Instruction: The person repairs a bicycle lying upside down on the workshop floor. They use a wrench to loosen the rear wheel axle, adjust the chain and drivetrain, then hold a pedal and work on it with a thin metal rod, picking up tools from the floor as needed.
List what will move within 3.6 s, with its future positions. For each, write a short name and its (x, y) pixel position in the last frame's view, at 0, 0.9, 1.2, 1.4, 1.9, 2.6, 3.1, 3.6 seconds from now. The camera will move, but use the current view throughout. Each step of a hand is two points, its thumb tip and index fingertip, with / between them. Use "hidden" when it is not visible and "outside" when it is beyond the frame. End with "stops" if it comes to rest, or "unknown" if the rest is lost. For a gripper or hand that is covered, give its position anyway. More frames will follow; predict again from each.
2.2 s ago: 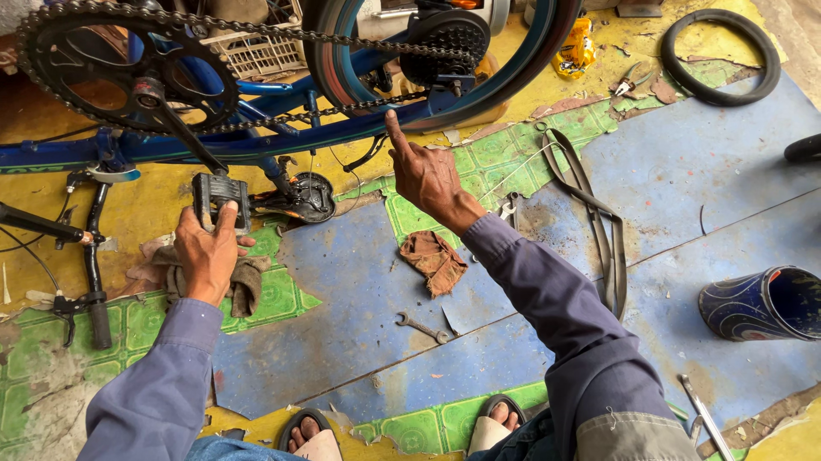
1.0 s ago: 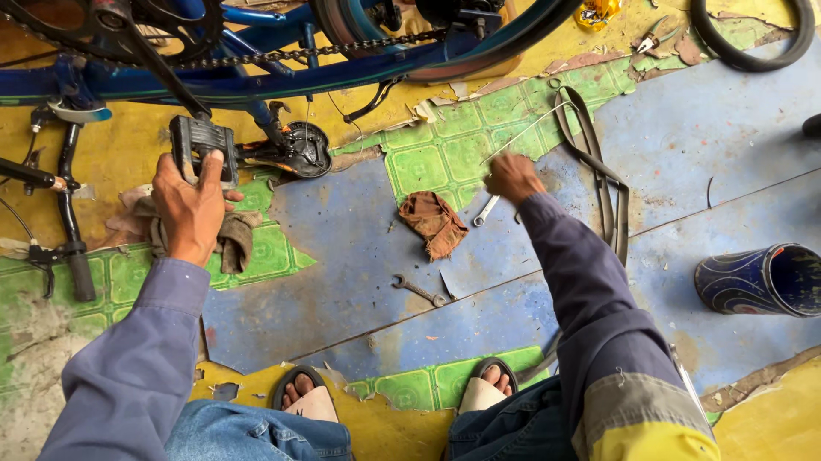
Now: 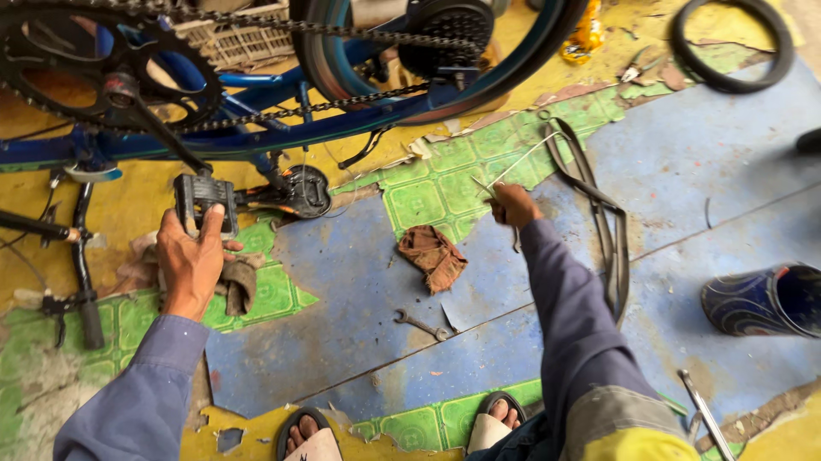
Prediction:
black bicycle pedal: (205, 205) (214, 201) (219, 200) stops
silver combination wrench: (490, 193) (553, 94) (551, 96) (554, 94) (547, 106) (555, 97) (608, 65) (579, 72)
left hand: (219, 206)/(207, 211) (231, 205)/(216, 211) (237, 203)/(221, 213) stops
right hand: (481, 182)/(481, 194) (558, 75)/(543, 97) (554, 75)/(538, 98) (555, 76)/(541, 98) (549, 80)/(535, 103) (558, 79)/(542, 100) (602, 69)/(580, 76) (580, 70)/(568, 76)

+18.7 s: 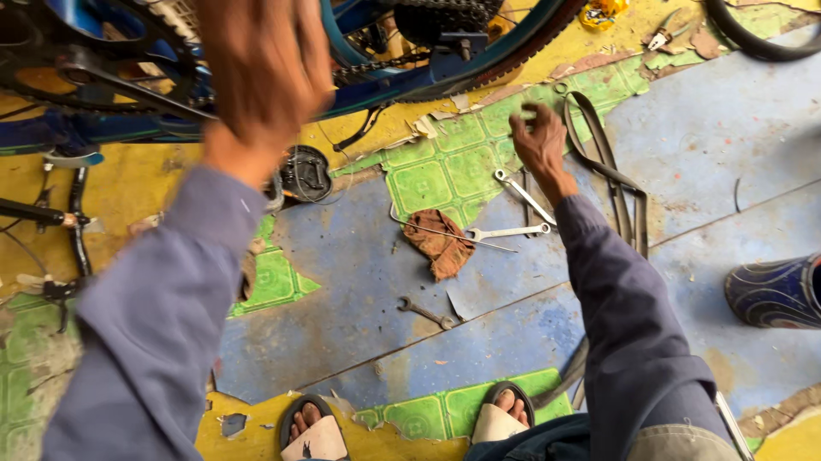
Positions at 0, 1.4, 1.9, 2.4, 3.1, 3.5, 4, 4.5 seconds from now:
bicycle rear wheel with blue rim: (443, 15) outside (426, 8) (426, 14) (408, 80) (412, 68) (418, 52) (432, 51)
thin metal rod with hooked end: (452, 236) (452, 236) (452, 236) (452, 236) (452, 236) (452, 236) (466, 233) (490, 144)
right hand: (506, 102)/(520, 90) (532, 22)/(554, 6) (506, 50)/(496, 59) (488, 80)/(489, 76) (481, 225)/(489, 222) (445, 224)/(454, 222) (394, 224)/(395, 213) (471, 136)/(464, 128)

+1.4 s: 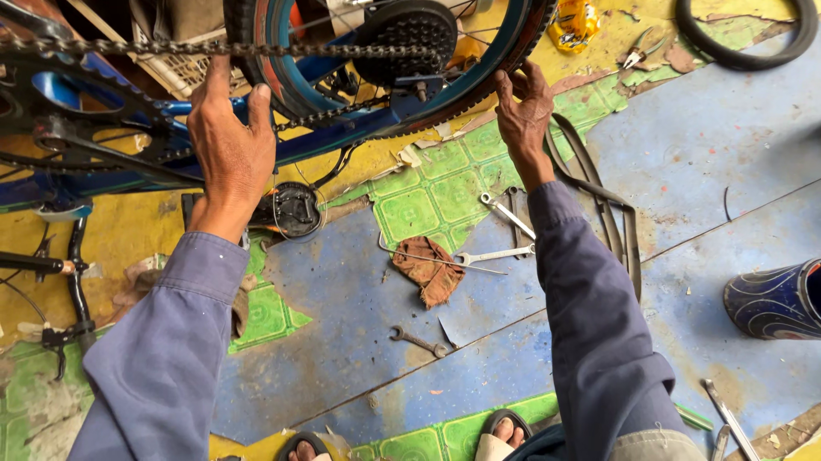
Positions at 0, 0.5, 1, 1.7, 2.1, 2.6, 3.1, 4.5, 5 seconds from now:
bicycle rear wheel with blue rim: (400, 38) (396, 48) (397, 54) (386, 114) (389, 103) (393, 88) (406, 86) hidden hidden
thin metal rod with hooked end: (441, 261) (441, 261) (441, 261) (441, 261) (441, 261) (451, 259) (463, 173) (556, 124) hidden
left hand: (264, 88)/(227, 48) (344, 175)/(331, 151) (410, 201)/(407, 155) (415, 155)/(415, 110) (419, 146)/(418, 108) (412, 154)/(414, 109) (418, 151)/(419, 109) stops
right hand: (491, 58)/(511, 41) (470, 84)/(463, 92) (457, 111)/(458, 107) (468, 249)/(476, 246) (431, 251)/(441, 248) (380, 253)/(381, 243) (446, 166)/(439, 158) (465, 97)/(464, 95) unknown

